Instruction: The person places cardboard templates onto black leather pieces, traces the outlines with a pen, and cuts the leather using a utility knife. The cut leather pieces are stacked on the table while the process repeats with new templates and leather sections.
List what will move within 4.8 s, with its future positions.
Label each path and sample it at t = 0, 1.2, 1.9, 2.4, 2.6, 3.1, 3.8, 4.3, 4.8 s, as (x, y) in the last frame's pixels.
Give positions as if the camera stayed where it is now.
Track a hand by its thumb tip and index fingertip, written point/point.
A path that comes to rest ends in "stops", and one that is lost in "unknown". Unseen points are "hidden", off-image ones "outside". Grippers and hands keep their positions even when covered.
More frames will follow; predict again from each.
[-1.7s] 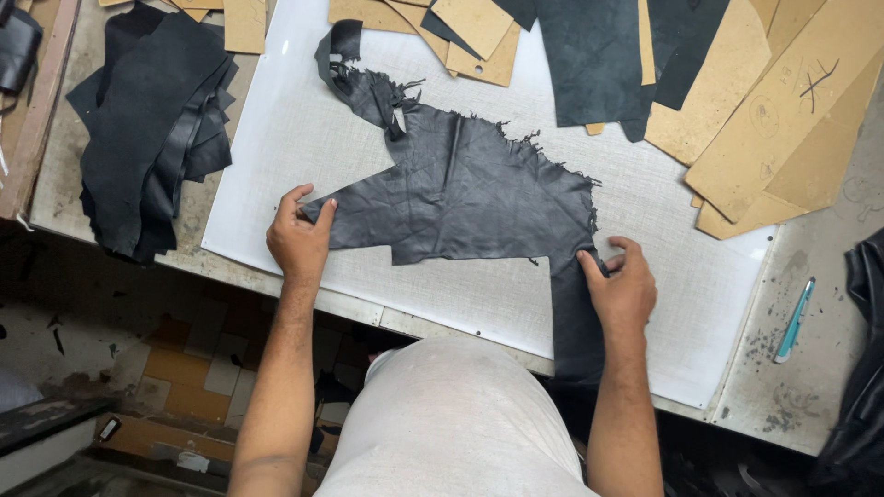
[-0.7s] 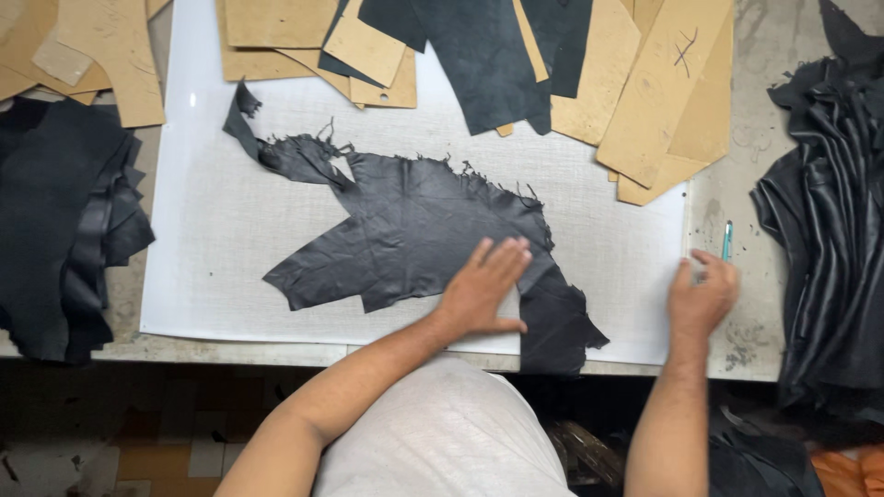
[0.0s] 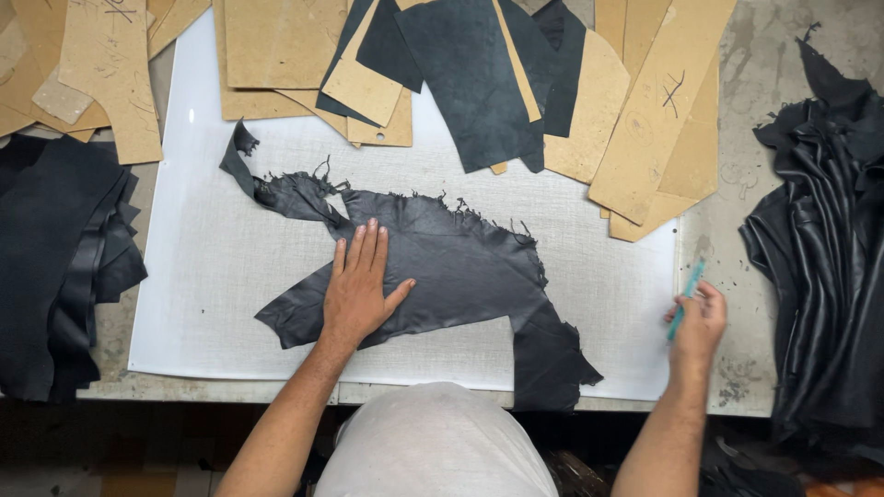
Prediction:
ragged black leather scrap: (428, 269) (428, 269) (428, 269) (426, 222) (426, 224) (414, 218) stops
teal utility knife: (687, 298) (560, 119) (535, 287) (563, 274) (540, 253) (531, 229) (523, 320) (540, 320) (545, 323)
wide tapered cardboard template: (518, 66) (538, 87) (440, 296) (426, 287) (425, 290) (428, 276) (435, 275) (435, 281) (435, 283)
tapered leather panel with dark green back: (467, 83) (479, 117) (494, 136) stops
left hand: (413, 282)/(381, 230) (323, 333)/(289, 300) (331, 332)/(318, 296) (382, 322)/(361, 291) (455, 324)/(450, 288) (508, 326)/(516, 277) (368, 299)/(356, 269) stops
right hand: (677, 295)/(688, 283) (545, 91)/(550, 90) (531, 270)/(531, 259) (544, 259)/(545, 245) (522, 252)/(536, 237) (525, 227)/(538, 235) (529, 313)/(538, 295) (528, 317)/(532, 301) (527, 318)/(531, 304)

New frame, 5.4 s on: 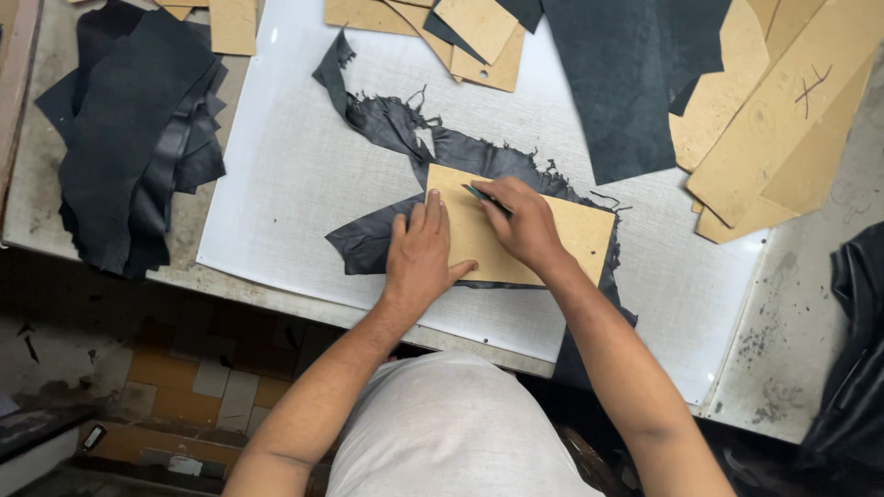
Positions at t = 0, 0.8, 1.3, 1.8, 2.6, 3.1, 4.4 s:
teal utility knife: (489, 200) (668, 241) hidden hidden (499, 300) (677, 331) (662, 325)
left hand: (472, 265)/(439, 201) (465, 261)/(449, 211) (507, 200)/(547, 221) (507, 201)/(550, 227) (540, 220)/(526, 204) (488, 207)/(542, 221) (572, 323)/(602, 259)
right hand: (487, 205)/(481, 187) (652, 239)/(647, 226) (436, 206)/(444, 198) (424, 215)/(435, 207) (454, 302)/(442, 283) (633, 319)/(625, 306) (616, 322)/(607, 309)

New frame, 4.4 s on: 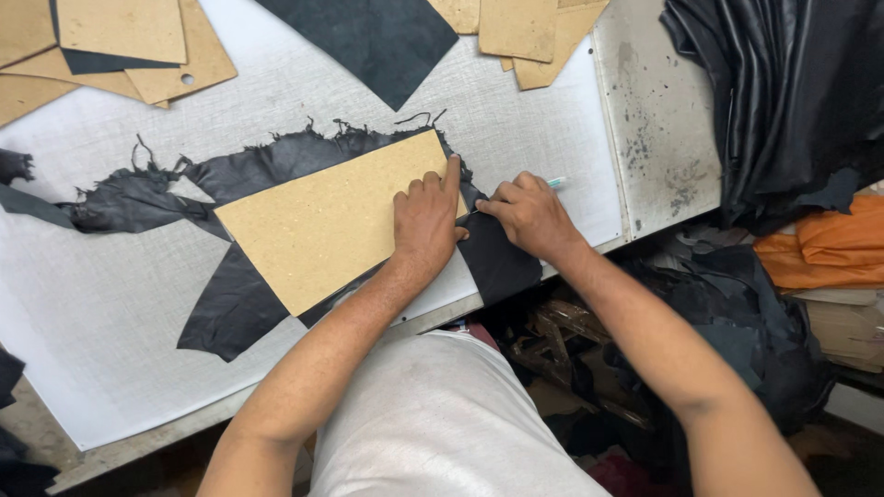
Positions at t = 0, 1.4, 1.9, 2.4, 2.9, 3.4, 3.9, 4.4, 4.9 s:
ragged black leather scrap: (276, 163) (276, 163) (276, 163) (240, 143) (225, 171) (490, 148) hidden hidden hidden
teal utility knife: (539, 189) (582, 128) stops
wide tapered cardboard template: (343, 221) (343, 221) (343, 221) (343, 221) (343, 221) (328, 216) outside outside outside
black leather offcut: hidden (369, 208) (230, 318) outside outside outside outside stops
thin black leather trimming: hidden hidden hidden hidden hidden (214, 384) (214, 384) (388, 361) hidden
tapered leather panel with dark green back: (376, 39) (376, 39) (376, 39) (376, 39) (376, 39) (376, 39) (376, 39) (376, 39) (361, 212)
left hand: (465, 240)/(449, 165) (403, 246)/(410, 230) (204, 366)/(161, 327) outside (21, 303)/(8, 292) (328, 262)/(268, 183) outside (274, 95)/(259, 40) (410, 203)/(397, 190)
right hand: (501, 212)/(486, 206) (449, 264)/(450, 236) (300, 316)/(263, 288) (246, 303)/(219, 283) (190, 196)/(181, 184) (509, 213)/(498, 206) (459, 277)/(455, 257) (463, 283)/(448, 279) (460, 304)/(475, 260)

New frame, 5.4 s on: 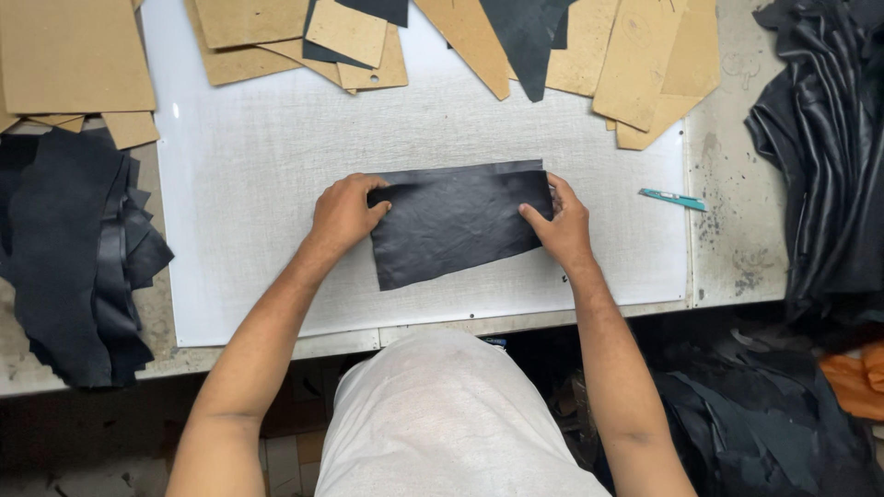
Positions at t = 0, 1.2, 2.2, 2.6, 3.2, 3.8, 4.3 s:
teal utility knife: (673, 200) (679, 187) (712, 215) stops
tapered black leather panel: (463, 171) (40, 247) hidden hidden hidden hidden hidden
tapered leather panel with dark green back: (459, 225) (23, 255) hidden hidden hidden (52, 253) (52, 253)
long arched black leather scrap: hidden hidden hidden hidden outside (534, 235) (479, 179)
left hand: (391, 209)/(388, 193) outside (502, 273)/(511, 238) (497, 276)/(505, 242) (503, 292)/(514, 260) (428, 228)/(444, 169) (434, 203)/(412, 168)
right hand: (525, 210)/(536, 183) (665, 199)/(676, 186) (556, 253)/(599, 226) (626, 411)/(630, 407) outside (670, 179)/(696, 155) (520, 265)/(516, 253)

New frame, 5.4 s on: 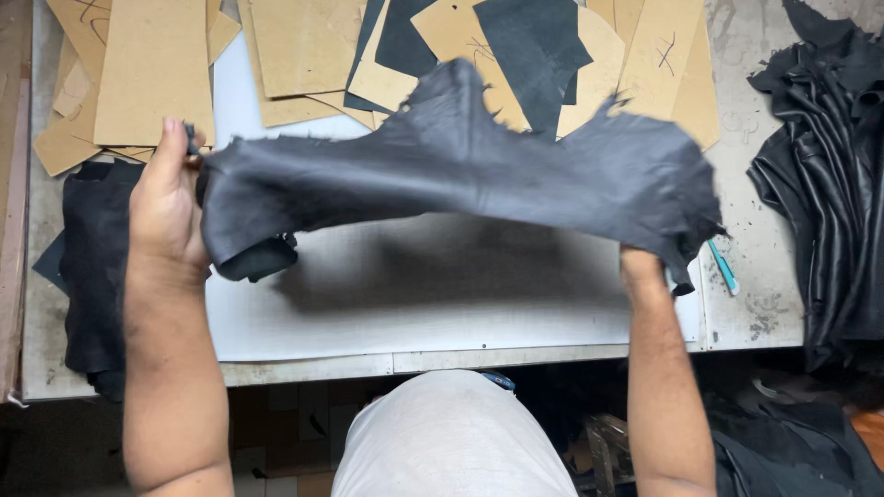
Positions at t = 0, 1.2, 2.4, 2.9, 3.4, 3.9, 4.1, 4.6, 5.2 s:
long arched black leather scrap: (463, 166) (445, 253) (423, 207) (420, 213) (413, 210) (412, 215) (423, 225) (432, 225) (414, 234)
left hand: (163, 126)/(196, 138) (356, 266)/(347, 270) (295, 301)/(263, 293) (236, 293)/(205, 281) (222, 304)/(208, 294) (250, 307)/(227, 300) (252, 299)/(242, 296) (418, 268)/(428, 258) (600, 303)/(584, 232)
right hand: (619, 202)/(622, 184) (554, 259)/(591, 230) (599, 268)/(610, 254) (594, 265)/(602, 266) (600, 253)/(610, 253) (603, 265)/(620, 269) (623, 259)/(636, 255) (629, 282)/(636, 286) (685, 283)/(694, 285)

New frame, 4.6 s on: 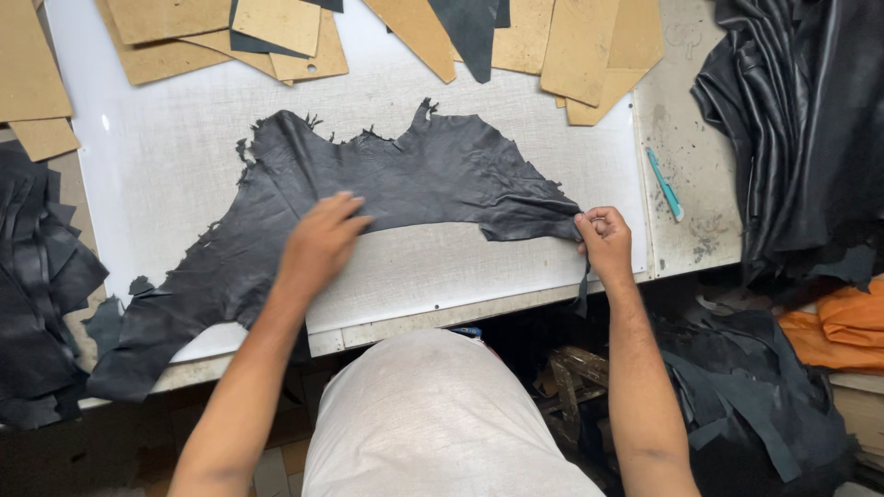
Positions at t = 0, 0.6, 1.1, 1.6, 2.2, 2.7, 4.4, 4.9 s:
teal utility knife: (664, 184) (664, 184) (655, 181) (716, 168) (588, 211) (588, 214) (588, 208) (580, 200)
long arched black leather scrap: (366, 179) (349, 192) (354, 193) stops
pointed cardboard template: (417, 30) (417, 30) (417, 30) (417, 30) outside outside outside outside
pointed dark green leather piece: (470, 30) (470, 30) (470, 30) (470, 30) outside outside outside outside
narrow pale cardboard template: (276, 22) (276, 22) (276, 22) (276, 22) (276, 22) (276, 22) (212, 51) (104, 65)
left hand: (354, 230)/(363, 219) (550, 244)/(528, 170) (338, 211)/(291, 170) (363, 231)/(294, 159) (482, 55)/outside (436, 37)/outside outside (93, 110)/(95, 94)
right hand: (577, 218)/(584, 221) (632, 212)/(640, 213) (656, 199)/(659, 190) (706, 173)/(715, 160) (570, 211)/(571, 201) (571, 214)/(572, 206) (573, 209)/(572, 205) (560, 198)/(562, 190)

